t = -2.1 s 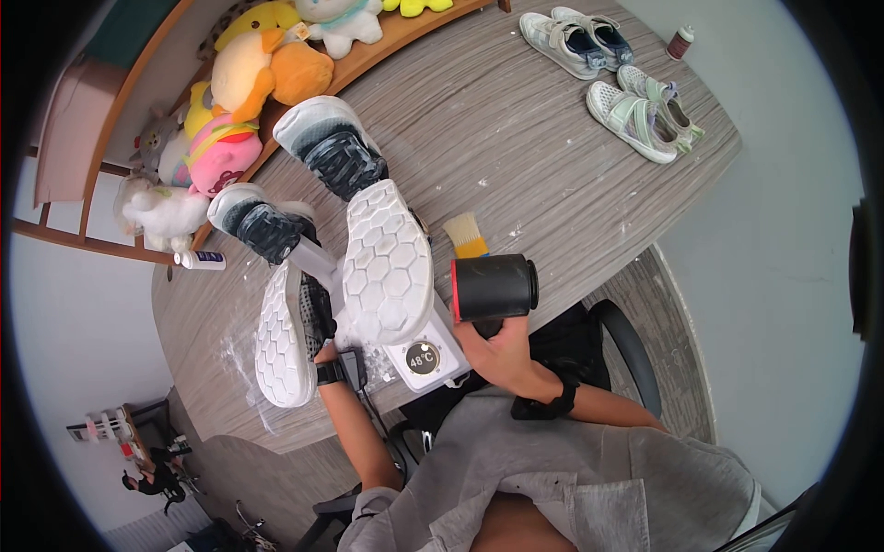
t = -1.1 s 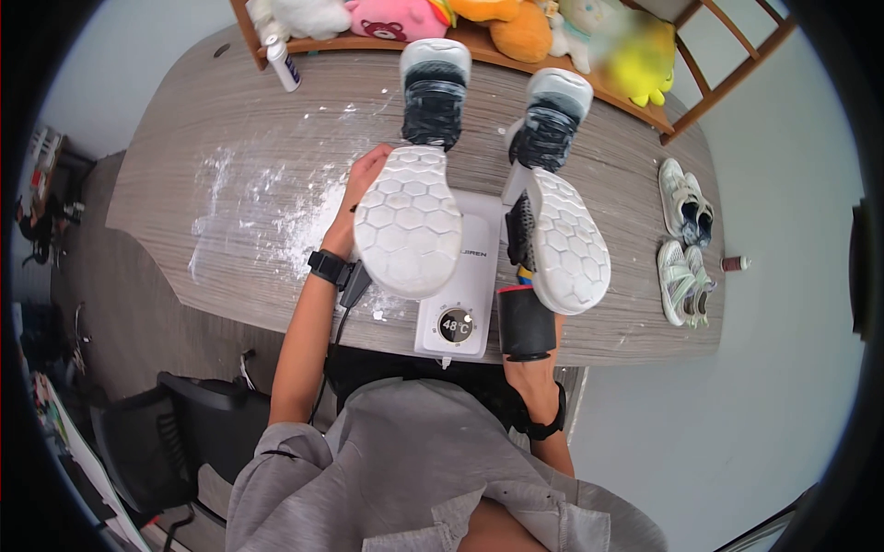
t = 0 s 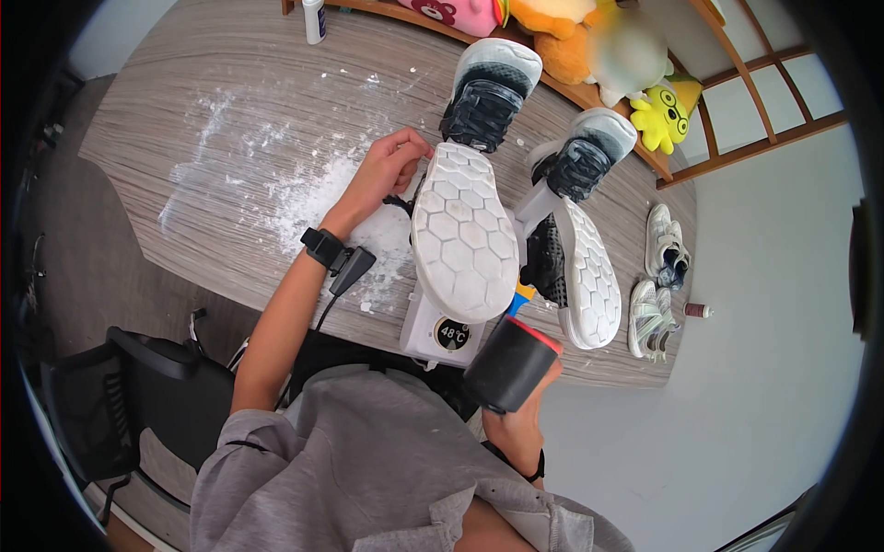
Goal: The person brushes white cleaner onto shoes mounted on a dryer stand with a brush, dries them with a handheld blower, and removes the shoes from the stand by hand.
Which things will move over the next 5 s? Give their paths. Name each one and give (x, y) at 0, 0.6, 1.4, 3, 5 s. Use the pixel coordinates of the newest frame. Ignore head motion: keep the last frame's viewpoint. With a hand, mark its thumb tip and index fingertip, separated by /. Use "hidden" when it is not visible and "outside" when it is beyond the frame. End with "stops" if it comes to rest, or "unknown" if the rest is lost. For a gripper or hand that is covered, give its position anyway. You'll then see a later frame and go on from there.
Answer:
black handheld blower with red rim: (511, 366) (521, 300) (490, 386) (635, 205) (602, 206)
right hand: (478, 370)/(518, 332) (470, 338)/(521, 320) (483, 405)/(521, 374) (635, 238)/(626, 225) (599, 216)/(576, 217)

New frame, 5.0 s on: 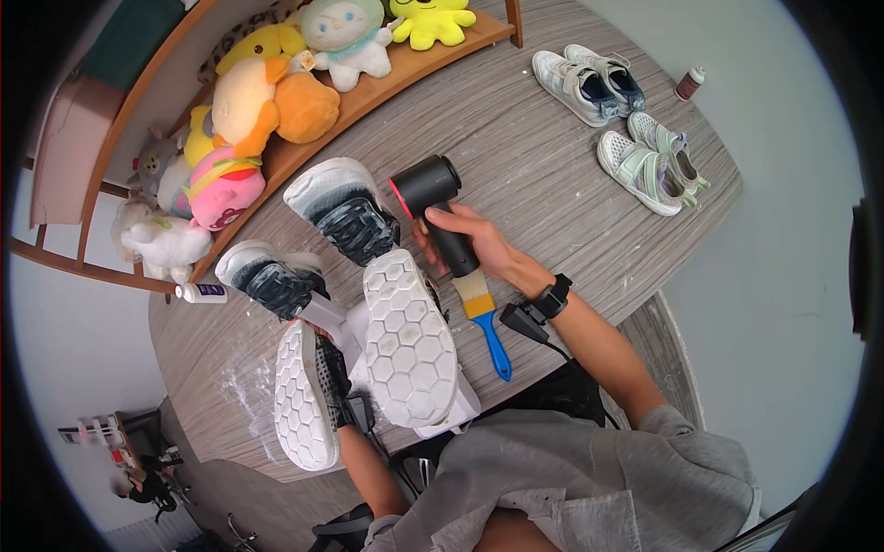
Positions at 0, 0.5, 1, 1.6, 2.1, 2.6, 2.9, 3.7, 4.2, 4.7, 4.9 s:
black handheld blower with red rim: (430, 193) (438, 199) (385, 155) (270, 266) (252, 283) (234, 299) (255, 317) (200, 338) (235, 352) (217, 292) (255, 290)
right hand: (432, 209)/(426, 229) (433, 232)/(426, 231) (383, 214)/(399, 213) (296, 293)/(303, 250) (277, 326)/(279, 274) (255, 332)/(257, 278) (277, 345)/(273, 296) (215, 351)/(205, 308) (250, 347)/(237, 318) (213, 268)/(185, 273) (222, 249)/(206, 268)

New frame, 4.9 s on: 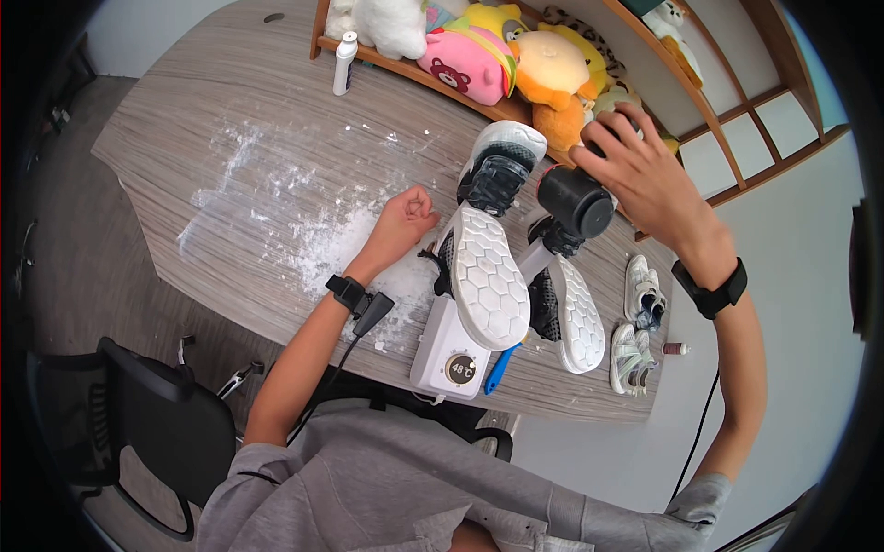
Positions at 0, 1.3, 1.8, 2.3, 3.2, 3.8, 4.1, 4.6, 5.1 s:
black handheld blower with red rim: (576, 199) (532, 188) (693, 291) (581, 473) (442, 377) (439, 344) (433, 340) (442, 352) (502, 346)
left hand: (440, 215)/(423, 217) (440, 219)/(419, 221) (449, 224)/(457, 223) (436, 220)/(452, 208) (439, 221)/(447, 205) (432, 209)/(443, 194) (419, 220)/(428, 199) (432, 236)/(444, 220) (419, 254)/(432, 239)
right hand: (606, 169)/(588, 152) (580, 181)/(563, 152) (672, 295)/(695, 270) (560, 457)/(556, 436) (399, 358)/(399, 337) (406, 335)/(402, 315) (402, 333)/(395, 315) (410, 349)/(402, 331) (475, 362)/(464, 338)

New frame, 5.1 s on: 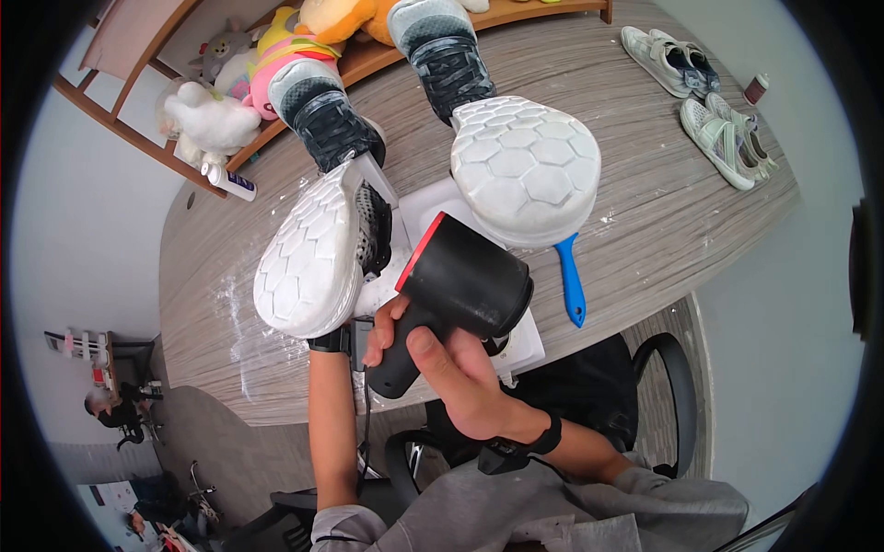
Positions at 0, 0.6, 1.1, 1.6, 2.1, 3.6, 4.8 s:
black handheld blower with red rim: (456, 286) (450, 257) (450, 367) (403, 384) (333, 322) (708, 265) hidden
left hand: (366, 253)/(370, 227) (372, 263)/(376, 238) (354, 211)/(349, 212) (362, 209)/(339, 229) (366, 205)/(345, 225) unknown
right hand: (411, 340)/(387, 317) (412, 302)/(385, 290) (384, 401)/(371, 364) (351, 409)/(340, 381) (320, 380)/(336, 328) (641, 293)/(666, 274) (615, 246)/(645, 232)

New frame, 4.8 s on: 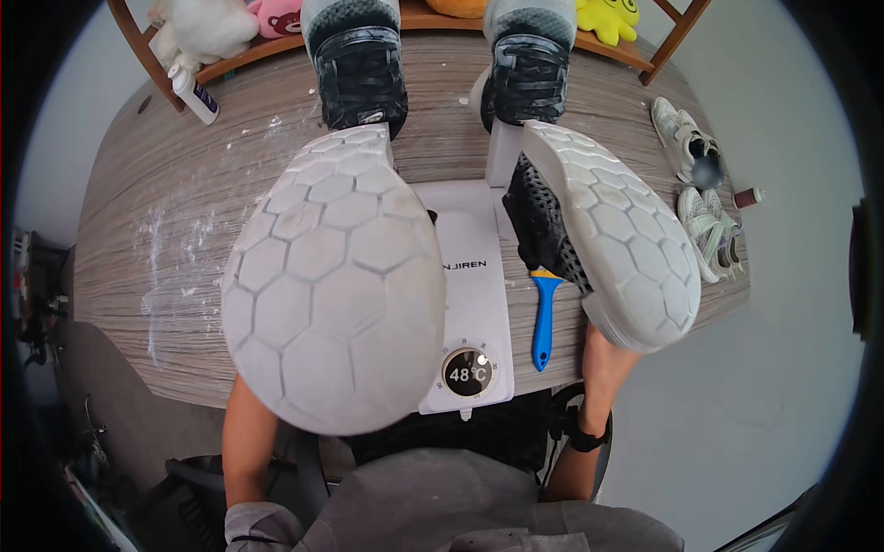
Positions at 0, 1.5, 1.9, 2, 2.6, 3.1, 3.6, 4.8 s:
black mesh sneaker with white sole: (605, 235) (605, 235) (610, 230) (606, 228) (630, 248) (651, 268) (738, 252) (725, 317)
right hand: (595, 303)/(623, 298) (574, 303)/(680, 259) (520, 250)/(625, 205) (521, 243)/(603, 204) (543, 249)/(662, 229) (585, 273)/(686, 245) (727, 257)/(757, 255) (313, 320)/(420, 212)

